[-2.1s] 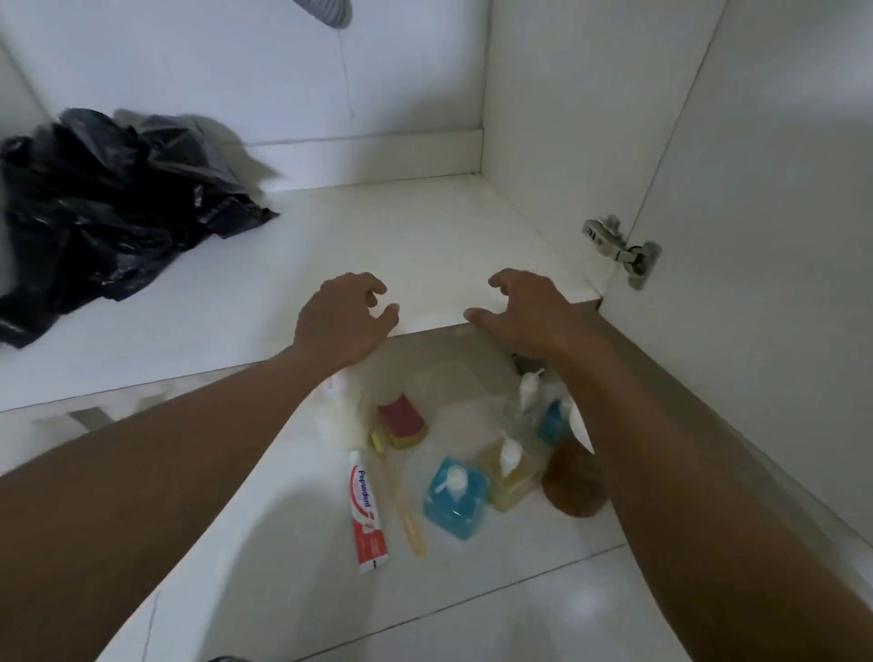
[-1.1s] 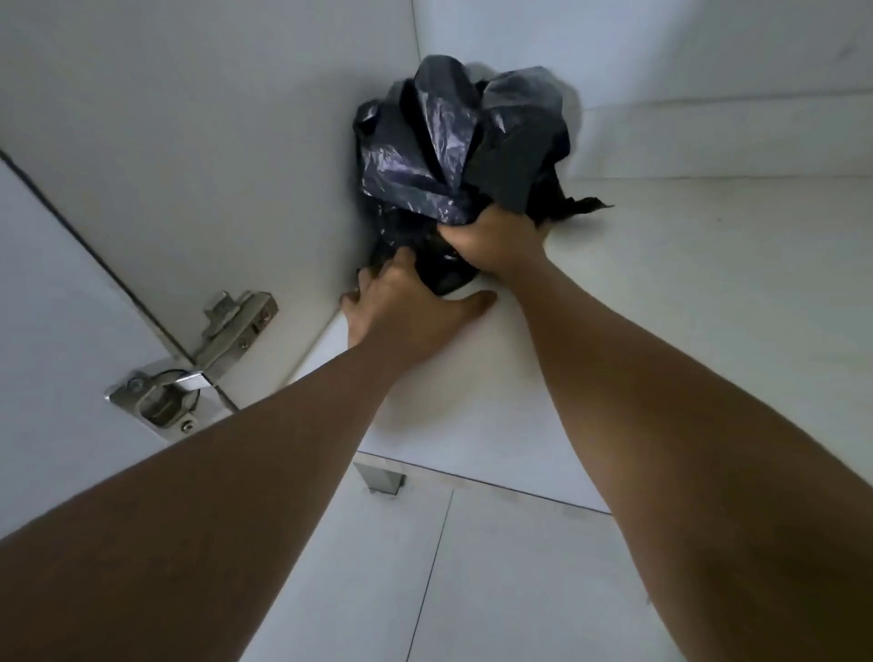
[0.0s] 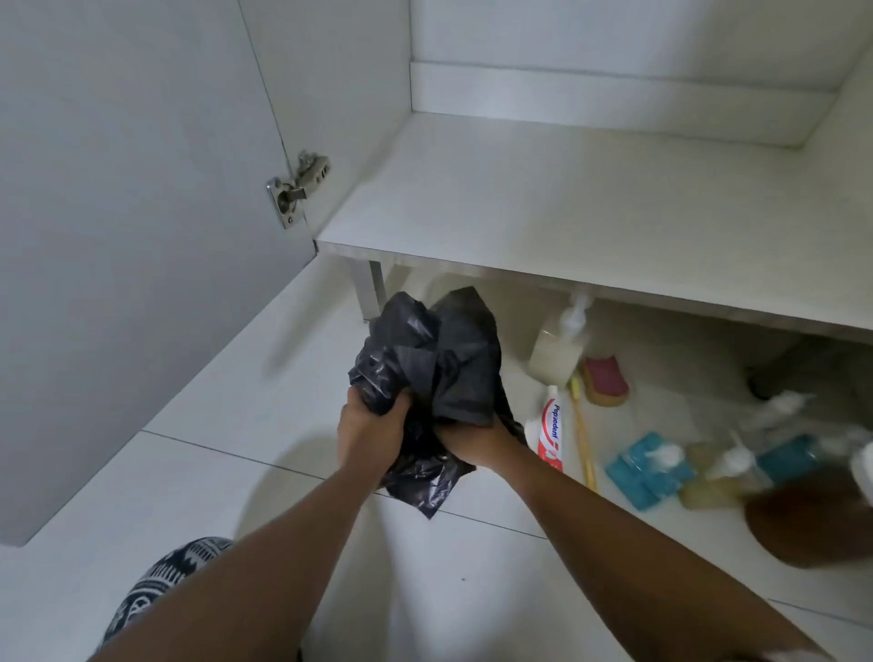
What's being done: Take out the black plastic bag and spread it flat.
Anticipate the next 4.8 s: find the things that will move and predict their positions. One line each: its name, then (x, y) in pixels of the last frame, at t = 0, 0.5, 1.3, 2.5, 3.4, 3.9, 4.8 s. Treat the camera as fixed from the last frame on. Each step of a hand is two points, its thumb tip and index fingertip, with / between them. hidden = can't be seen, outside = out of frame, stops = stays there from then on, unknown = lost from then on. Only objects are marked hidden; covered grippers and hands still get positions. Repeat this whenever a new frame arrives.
black plastic bag: (434, 382) (413, 370) (390, 374) stops
clear plastic container: hidden hidden (657, 405) (672, 443) (528, 431) stops
red and white toothpaste tube: (550, 431) (550, 431) (550, 431) (550, 431) (550, 431) (550, 431) (570, 405)
yellow toothbrush: (584, 437) (584, 437) (584, 437) (584, 437) (584, 437) (584, 437) (600, 443)
left hand: (407, 390)/(384, 390) (387, 368)/(349, 346) (615, 405)/(608, 389) (590, 384)/(582, 366) (470, 427)/(466, 436) (573, 432)/(566, 420) (565, 432)/(556, 420)
right hand: (438, 413)/(435, 414) (425, 396)/(436, 405) (672, 368)/(669, 355) (672, 425)/(672, 403) (540, 441)/(536, 428) (600, 404)/(590, 388) (595, 428)/(594, 419)

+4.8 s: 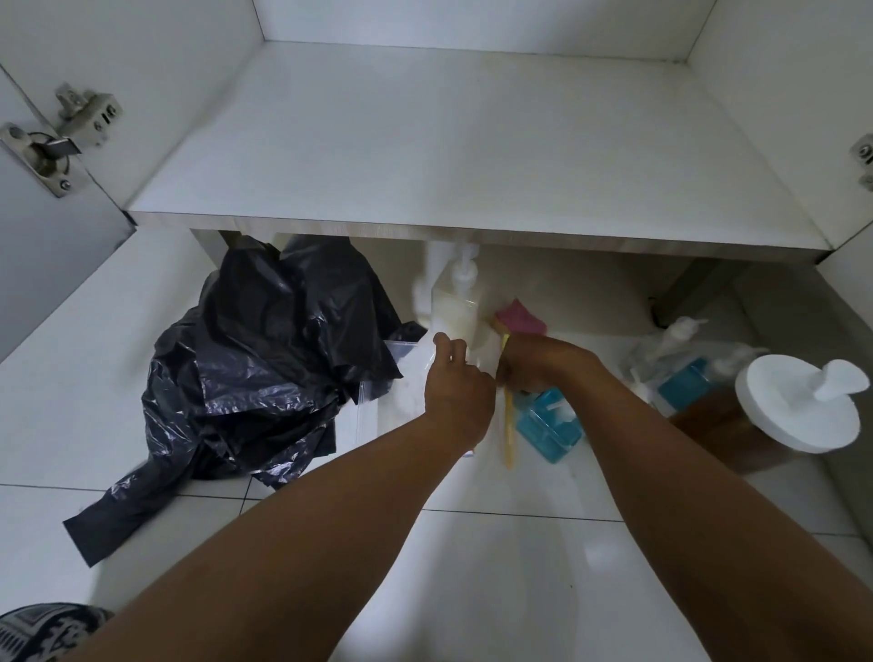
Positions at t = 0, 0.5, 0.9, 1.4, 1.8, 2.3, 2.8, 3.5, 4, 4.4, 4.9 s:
clear plastic container: (389, 396) (389, 396) (389, 396) (389, 396) (389, 396) (389, 396) (379, 423) (406, 296) hidden hidden hidden
red and white toothpaste tube: (473, 381) (481, 353) (380, 402) (376, 405) (373, 406) (372, 402) (381, 413) (373, 295) hidden hidden hidden
yellow toothbrush: (509, 403) (522, 359) (421, 394) (409, 397) (405, 398) (397, 397) (400, 398) (395, 274) hidden hidden hidden
left hand: (473, 397)/(465, 384) (490, 368)/(489, 334) (408, 377)/(405, 339) (389, 392)/(398, 362) (388, 383)/(392, 365) (385, 393)/(376, 353) (368, 403)/(377, 353) (370, 286)/(355, 247) unknown
right hand: (504, 386)/(504, 377) (516, 329)/(522, 337) (420, 376)/(415, 372) (402, 379)/(403, 362) (397, 384)/(401, 372) (395, 377)/(394, 372) (420, 376)/(438, 348) (465, 271)/(452, 233) unknown

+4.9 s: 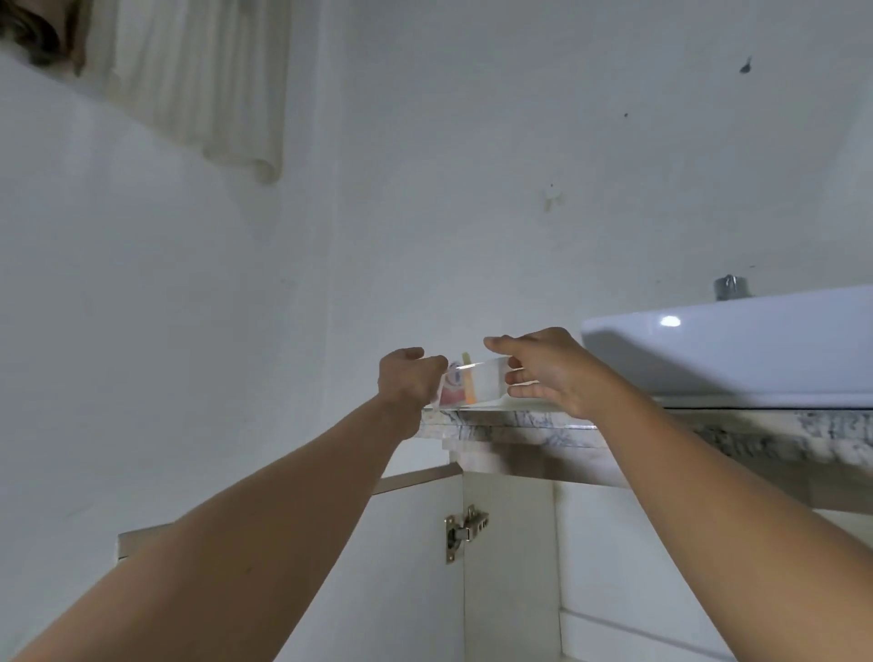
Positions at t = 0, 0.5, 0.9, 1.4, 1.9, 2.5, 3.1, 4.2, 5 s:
clear plastic container: (473, 382) (488, 393) (490, 395) (507, 408) hidden hidden hidden hidden hidden
red and white toothpaste tube: (453, 385) (476, 394) (478, 398) (491, 415) hidden hidden hidden hidden hidden
yellow toothbrush: (468, 379) (493, 392) (495, 395) (505, 410) hidden hidden hidden hidden hidden
left hand: (450, 364)/(431, 357) (447, 373)/(442, 376) (446, 386)/(452, 392) (622, 565)/(614, 549) outside unknown
right hand: (482, 342)/(497, 354) (520, 376)/(517, 365) (527, 384)/(519, 363) (702, 573)/(675, 554) outside unknown

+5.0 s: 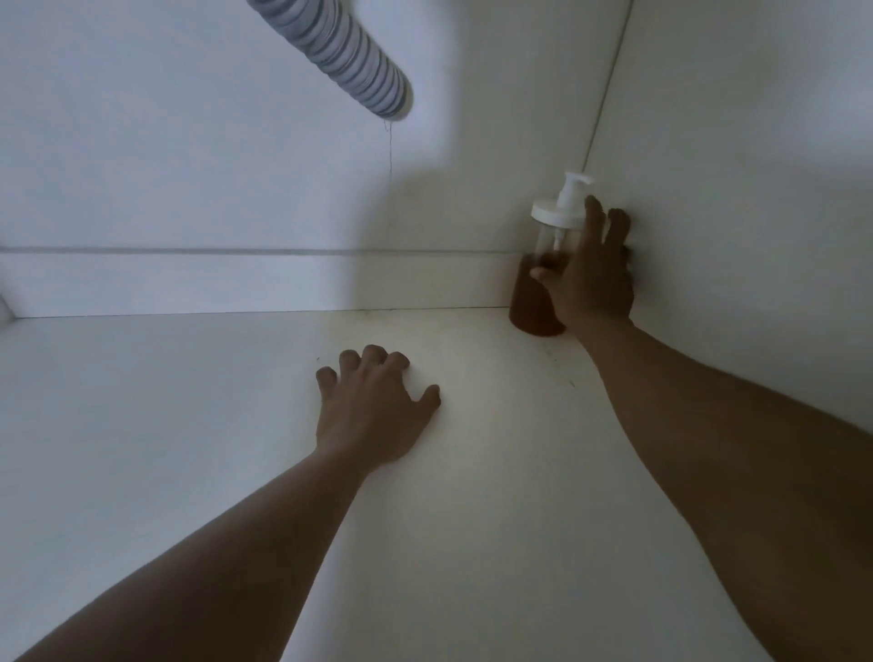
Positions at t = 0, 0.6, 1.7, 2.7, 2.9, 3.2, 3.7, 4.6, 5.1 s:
large pump jar of brown liquid: (548, 270) (572, 288) stops
pump bottle of cream liquid: outside outside outside outside outside (558, 499) (572, 362) (594, 315) (586, 319)
pump bottle of yellow liquid: outside outside outside outside outside (684, 557) (627, 460) (612, 390) (595, 369)
left hand: (434, 382)/(403, 359) (369, 529)/(365, 527) outside outside outside/(517, 581) (599, 482)/(482, 393) (584, 376)/(521, 344) (572, 355)/(558, 345) (540, 397)/(544, 373)
right hand: (535, 270)/(589, 209) (493, 545)/(514, 526) outside outside outside/(872, 648) (681, 577)/(769, 500) (618, 454)/(653, 441) (623, 380)/(638, 353) (616, 414)/(615, 341)

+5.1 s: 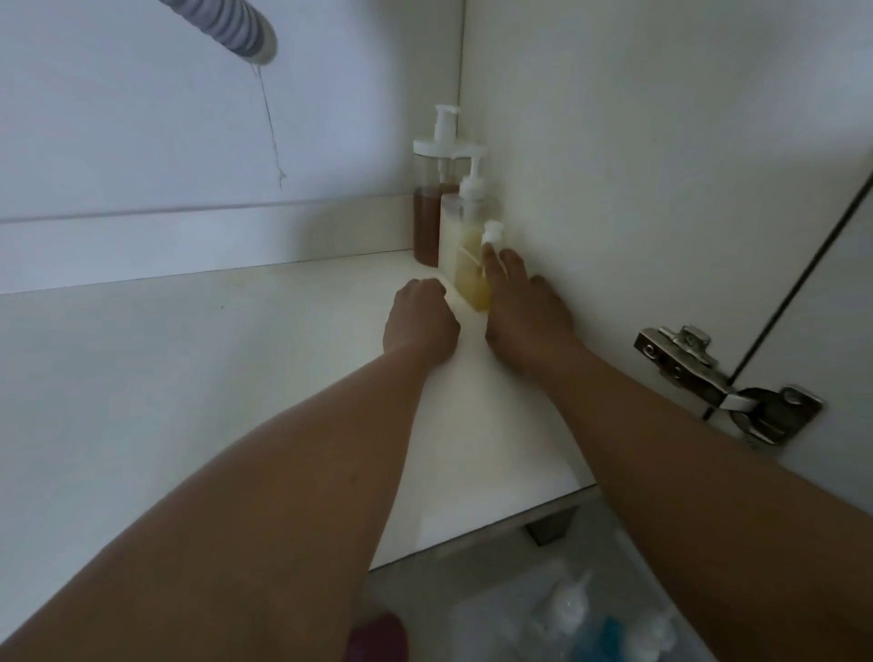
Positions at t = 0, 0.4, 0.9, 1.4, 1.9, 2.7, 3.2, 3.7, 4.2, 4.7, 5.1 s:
wide blue pump bottle: outside outside outside outside outside outside outside (750, 631) (561, 409) (517, 324) (508, 299)
slim blue pump bottle: (617, 642) (617, 642) (617, 642) (617, 642) (617, 642) (624, 652) outside (658, 470) (468, 390) (470, 380) (470, 375)
left hand: (435, 309)/(439, 290) (417, 387)/(426, 393) (457, 590)/(457, 560) outside/(524, 559) outside/(544, 603) outside/(622, 631) outside/(654, 651) (747, 475)/(647, 411) (496, 351)/(454, 337) (510, 390)/(458, 327) (505, 400)/(445, 330)
right hand: (498, 310)/(490, 247) (554, 425)/(531, 395) (583, 645)/(535, 558) outside outside outside outside outside/(825, 617) (559, 424)/(594, 372) (548, 327)/(545, 298) (544, 322)/(545, 289)

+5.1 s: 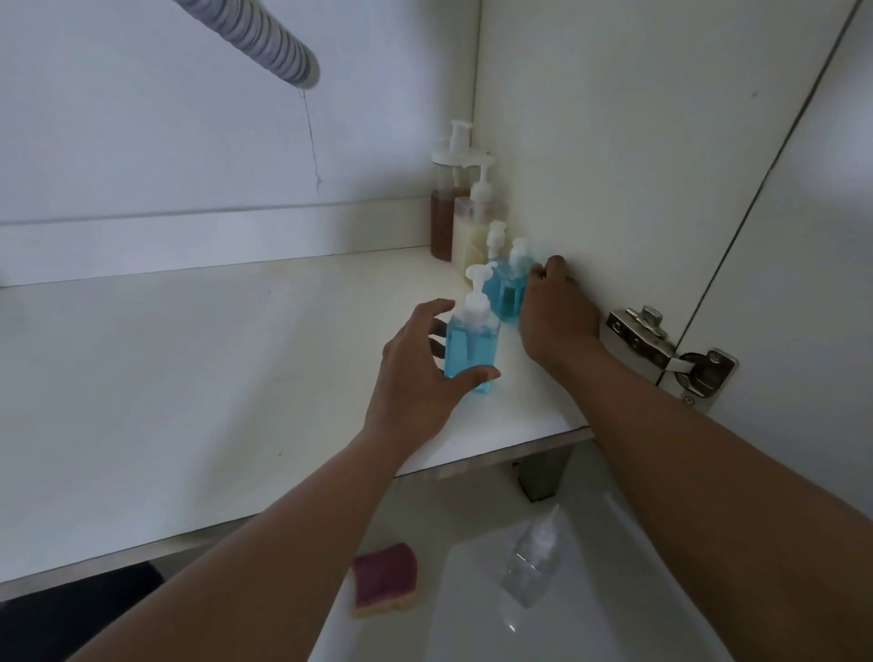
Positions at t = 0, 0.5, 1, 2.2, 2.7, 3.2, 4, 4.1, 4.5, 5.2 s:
slim blue pump bottle: (472, 347) (496, 346) (530, 306) (534, 296) stops
clear pump bottle: (533, 561) (533, 561) (533, 561) (533, 561) (552, 565) (559, 378) (551, 307) stops
pink and yellow sponge: (385, 579) (385, 579) (385, 579) hidden (452, 605) (430, 351) (410, 350) (411, 350) (422, 347) (430, 284)
left hand: (497, 363)/(452, 308) (489, 377)/(470, 353) (487, 375)/(479, 348) (440, 592)/(431, 523) (443, 653)/(449, 575) (431, 380)/(434, 336) (412, 384)/(408, 354) (407, 387)/(408, 356) (425, 381)/(408, 362) (413, 371)/(371, 342)
right hand: (538, 307)/(541, 280) (476, 325)/(520, 313) (522, 297)/(537, 282) (532, 622)/(560, 527) (533, 599)/(567, 526) (535, 391)/(583, 337) (534, 314)/(570, 292) (534, 313)/(567, 294) (508, 325)/(539, 291) (438, 313)/(439, 286)

